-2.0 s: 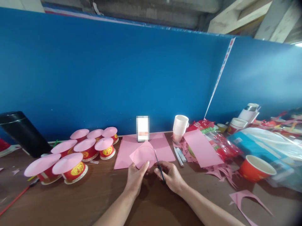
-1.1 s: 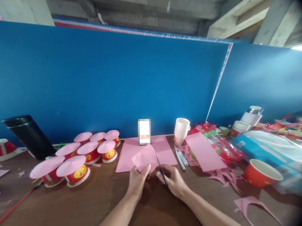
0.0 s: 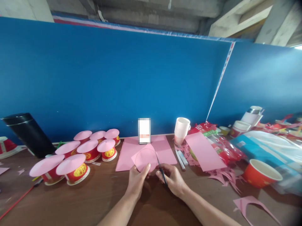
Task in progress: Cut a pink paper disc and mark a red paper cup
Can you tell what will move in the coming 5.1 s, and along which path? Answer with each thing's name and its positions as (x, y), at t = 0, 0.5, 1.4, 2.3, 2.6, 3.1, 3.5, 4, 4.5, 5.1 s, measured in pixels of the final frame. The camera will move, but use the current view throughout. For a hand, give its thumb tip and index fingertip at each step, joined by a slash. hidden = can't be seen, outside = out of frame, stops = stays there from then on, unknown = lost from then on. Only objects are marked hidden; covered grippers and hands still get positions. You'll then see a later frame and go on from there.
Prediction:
black-handled scissors: (160, 168) (161, 168) (160, 168) (161, 168) (162, 168) (162, 168) (164, 164) (165, 164) (159, 179) (149, 175)
left hand: (150, 164)/(149, 167) (150, 164)/(149, 167) (150, 164)/(150, 165) (150, 164)/(151, 166) (150, 163)/(151, 168) (150, 164)/(151, 168) (151, 164)/(150, 165) (147, 162)/(145, 162) (152, 171)/(154, 168) (145, 164)/(144, 166)
right hand: (157, 174)/(155, 169) (157, 175)/(155, 169) (157, 175)/(156, 169) (157, 173)/(156, 169) (158, 172)/(156, 169) (158, 171)/(156, 170) (161, 166)/(159, 165) (161, 168)/(165, 163) (155, 181)/(158, 177) (160, 154)/(161, 152)

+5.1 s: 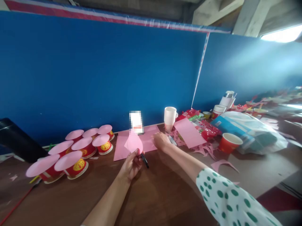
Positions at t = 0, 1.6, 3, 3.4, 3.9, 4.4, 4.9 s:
small pink paper piece with traced circle: (134, 143) (135, 143) (147, 143) (145, 145) (138, 143) (137, 142) (140, 142)
black-handled scissors: (143, 158) (144, 156) (159, 143) (158, 144) (158, 144) (153, 148) (153, 150)
left hand: (139, 150)/(139, 151) (141, 149)/(141, 150) (147, 150)/(147, 149) (148, 150)/(148, 150) (143, 148)/(142, 149) (143, 147)/(143, 148) (145, 147)/(145, 148)
right hand: (151, 140)/(153, 139) (146, 155)/(144, 154) (155, 148)/(157, 142) (153, 149)/(155, 142) (154, 148)/(154, 143) (151, 153)/(150, 147) (150, 156)/(149, 151)

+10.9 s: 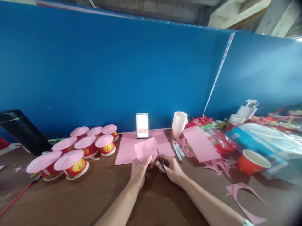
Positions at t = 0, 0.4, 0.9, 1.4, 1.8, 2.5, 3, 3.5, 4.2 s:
right hand: (156, 165)/(155, 161) (156, 165)/(155, 161) (156, 165)/(155, 161) (156, 164)/(155, 162) (156, 164)/(155, 162) (156, 164)/(155, 162) (157, 163)/(155, 162) (158, 161)/(156, 161) (159, 160)/(159, 156)

